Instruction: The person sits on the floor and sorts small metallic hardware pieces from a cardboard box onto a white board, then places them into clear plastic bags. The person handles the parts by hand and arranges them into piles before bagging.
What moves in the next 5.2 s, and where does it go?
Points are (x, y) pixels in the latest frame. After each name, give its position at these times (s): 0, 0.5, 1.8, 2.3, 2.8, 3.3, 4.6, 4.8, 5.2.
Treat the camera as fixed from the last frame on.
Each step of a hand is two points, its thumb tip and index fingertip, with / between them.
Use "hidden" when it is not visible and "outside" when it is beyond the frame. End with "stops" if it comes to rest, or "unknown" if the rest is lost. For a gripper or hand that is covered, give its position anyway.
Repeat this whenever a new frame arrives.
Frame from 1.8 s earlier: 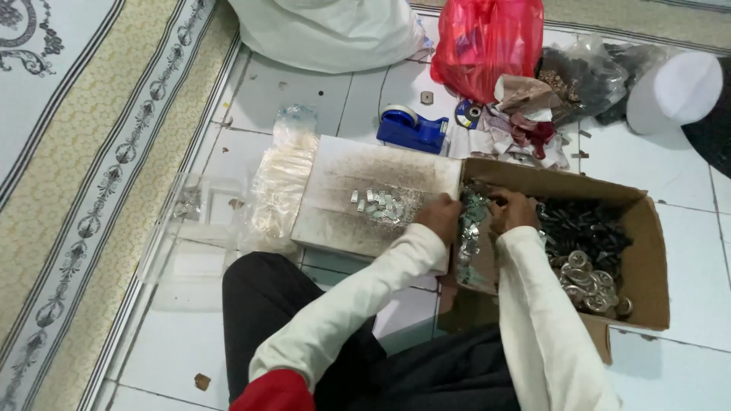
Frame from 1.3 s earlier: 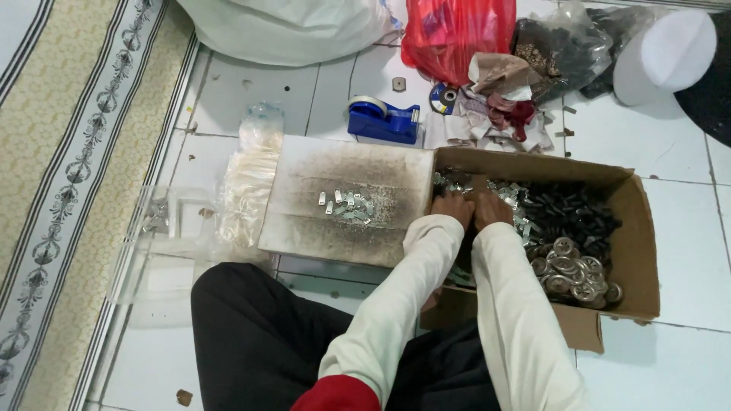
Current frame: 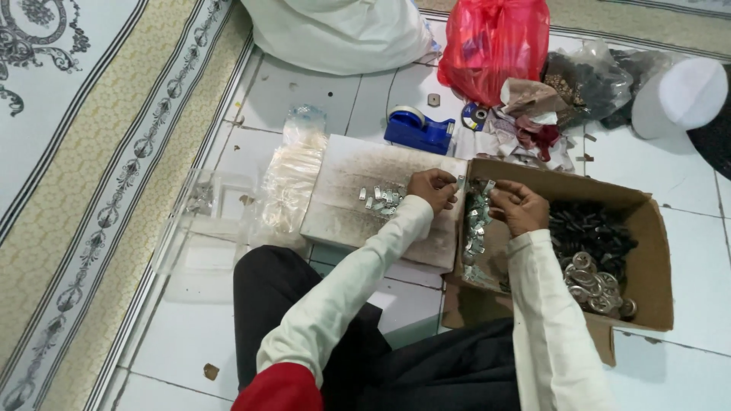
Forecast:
small silver metal clip: (460, 182) (376, 190) hidden hidden hidden hidden hidden hidden hidden
small silver metal clip: (490, 186) (399, 198) hidden hidden hidden hidden hidden hidden hidden
small silver metal clip: hidden hidden hidden hidden (501, 214) (467, 190) hidden hidden hidden
small silver metal clip: hidden hidden hidden hidden (512, 209) (498, 190) hidden hidden hidden
left hand: (456, 187)/(456, 181) (375, 188)/(373, 186) (480, 227)/(478, 225) (488, 220)/(485, 222) (498, 203)/(498, 204) (464, 197)/(465, 188) (445, 210)/(445, 205) (492, 233)/(490, 226) (481, 221)/(477, 223)
right hand: (491, 193)/(500, 185) (395, 202)/(402, 195) (502, 220)/(509, 212) (509, 229)/(509, 224) (506, 210)/(510, 207) (498, 197)/(504, 188) (482, 200)/(489, 195) (495, 217)/(497, 212) (496, 224)/(493, 218)

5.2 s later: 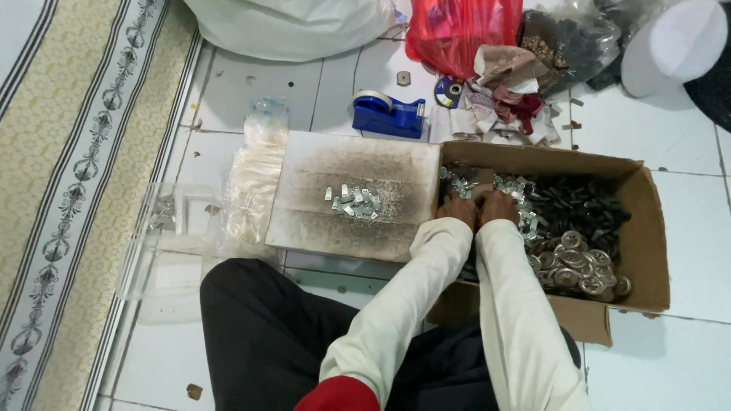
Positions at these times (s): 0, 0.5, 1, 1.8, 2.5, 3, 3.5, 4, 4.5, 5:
small silver metal clip: hidden (481, 188) (478, 186) (474, 181) (418, 181) (348, 186) hidden hidden hidden hidden
small silver metal clip: hidden (489, 184) (492, 181) (482, 180) (451, 178) (390, 194) hidden hidden hidden hidden
left hand: (466, 206)/(463, 208) (487, 194)/(484, 188) (475, 189)/(475, 184) (473, 181)/(472, 179) (413, 185)/(413, 183) (344, 183)/(339, 179) (471, 213)/(466, 207) (469, 206)/(465, 207) stops
right hand: (481, 209)/(478, 202) (484, 192)/(490, 187) (485, 190)/(492, 187) (476, 183)/(485, 179) (453, 183)/(460, 175) (388, 196)/(392, 192) (490, 203)/(493, 196) (487, 210)/(496, 202) (488, 213)/(496, 205) (480, 207)/(481, 195)

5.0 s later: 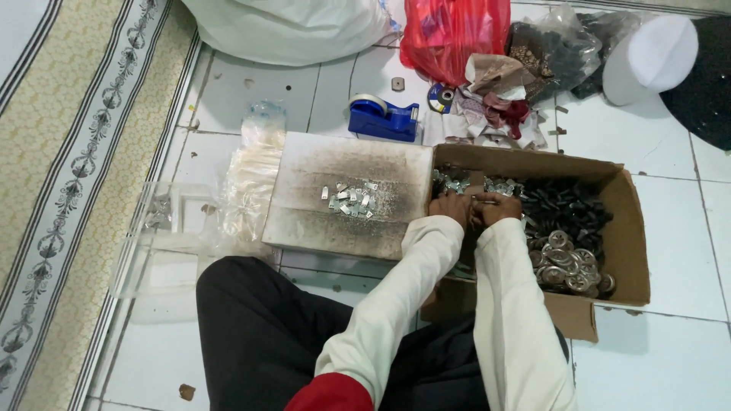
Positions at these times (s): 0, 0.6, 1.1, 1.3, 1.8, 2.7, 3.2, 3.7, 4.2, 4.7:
small silver metal clip: hidden (454, 174) (392, 182) (346, 186) hidden hidden hidden hidden hidden hidden
small silver metal clip: hidden (478, 175) (430, 185) (381, 193) hidden hidden hidden hidden hidden hidden
small silver metal clip: hidden hidden hidden hidden hidden hidden (470, 185) (443, 174) (362, 186) hidden
small silver metal clip: hidden hidden hidden hidden hidden hidden (488, 182) (481, 177) (400, 195) hidden
left hand: (462, 206)/(460, 208) (453, 180)/(450, 170) (391, 186)/(388, 179) (345, 189)/(342, 180) (389, 192)/(388, 189) (456, 211)/(456, 218) (466, 190)/(468, 184) (439, 177)/(438, 173) (361, 190)/(360, 185) (381, 187)/(379, 185)
right hand: (471, 208)/(471, 196) (479, 179)/(485, 173) (429, 189)/(434, 183) (383, 199)/(387, 193) (461, 191)/(461, 184) (475, 213)/(470, 213) (489, 185)/(492, 180) (481, 184)/(490, 174) (395, 205)/(398, 195) (457, 179)/(464, 178)

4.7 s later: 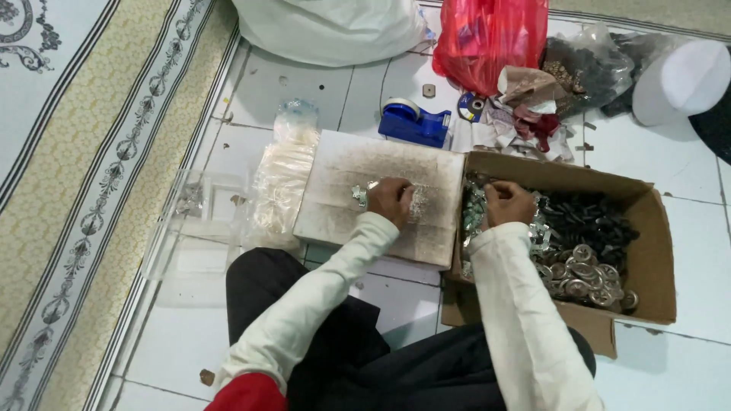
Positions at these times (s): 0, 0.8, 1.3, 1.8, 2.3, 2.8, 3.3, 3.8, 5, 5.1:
small silver metal clip: hidden hidden hidden (490, 208) (494, 203) (497, 197) (403, 183) (372, 183) hidden hidden
small silver metal clip: hidden hidden hidden (498, 210) (502, 204) (513, 195) (451, 187) (401, 193) hidden hidden
left hand: (411, 188)/(409, 186) (484, 210)/(481, 211) (489, 206)/(491, 205) (489, 207)/(493, 201) (494, 200)/(494, 195) (495, 196)/(499, 192) (399, 187)/(401, 179) (369, 182)/(371, 176) (480, 213)/(480, 214) (482, 210)/(482, 211)
right hand: (487, 186)/(493, 186) (487, 207)/(487, 203) (494, 207)/(497, 211) (497, 215)/(500, 207) (501, 200)/(505, 200) (510, 196)/(516, 189) (451, 192)/(458, 183) (395, 197)/(405, 195) (504, 226)/(497, 222) (497, 225)/(497, 218)

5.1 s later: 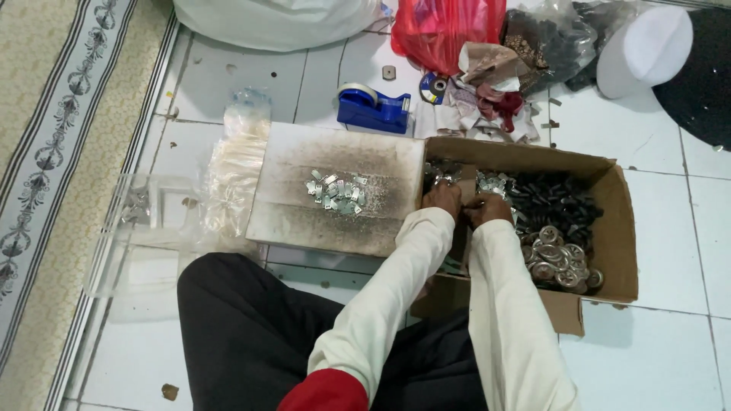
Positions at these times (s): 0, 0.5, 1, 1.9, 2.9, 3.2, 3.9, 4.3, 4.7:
small silver metal clip: hidden (461, 176) (430, 165) (328, 173) hidden hidden hidden hidden hidden
small silver metal clip: hidden (479, 174) (461, 171) (370, 191) hidden hidden hidden hidden hidden
small silver metal clip: hidden hidden hidden hidden hidden hidden (454, 176) (423, 176) (364, 175)
small silver metal clip: hidden hidden hidden hidden hidden hidden (476, 179) (447, 180) (383, 179)
left hand: (451, 196)/(452, 197) (459, 184)/(464, 173) (427, 167)/(425, 162) (336, 181)/(332, 178) (453, 198)/(455, 199) (454, 197)/(456, 198) (452, 182)/(455, 169) (417, 179)/(425, 170) (359, 175)/(363, 165)
right hand: (466, 211)/(466, 205) (478, 184)/(482, 176) (458, 182)/(463, 176) (366, 196)/(371, 196) (471, 211)/(466, 209) (471, 208)/(466, 207) (475, 183)/(481, 178) (452, 182)/(458, 179) (383, 184)/(390, 175)

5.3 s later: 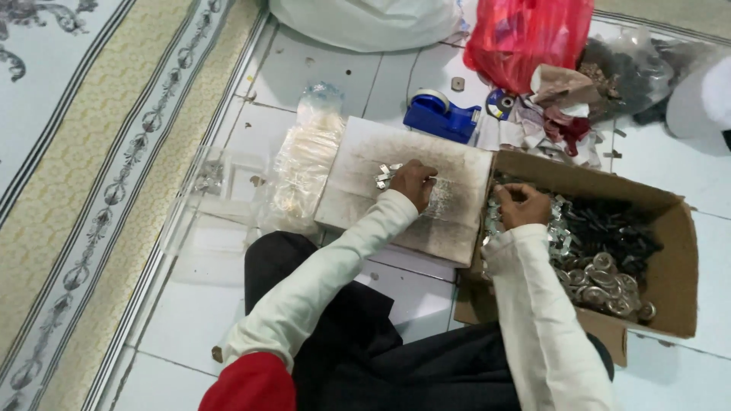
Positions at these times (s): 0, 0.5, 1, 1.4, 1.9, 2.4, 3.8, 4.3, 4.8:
small silver metal clip: hidden hidden hidden (525, 192) (513, 181) (416, 177) hidden hidden hidden
small silver metal clip: hidden hidden hidden (534, 196) (538, 190) (451, 183) hidden hidden hidden
left hand: (432, 181)/(435, 174) (504, 227)/(505, 227) (501, 225)/(502, 226) (517, 199)/(526, 192) (507, 188)/(507, 179) (413, 181)/(416, 174) (500, 217)/(496, 223) (499, 222)/(494, 229) (511, 233)/(505, 239)
right hand: (500, 187)/(506, 188) (525, 222)/(517, 211) (520, 220)/(519, 217) (533, 200)/(539, 195) (535, 198)/(543, 195) (446, 190)/(454, 185) (515, 232)/(509, 232) (522, 225)/(518, 215) (536, 224)/(537, 217)

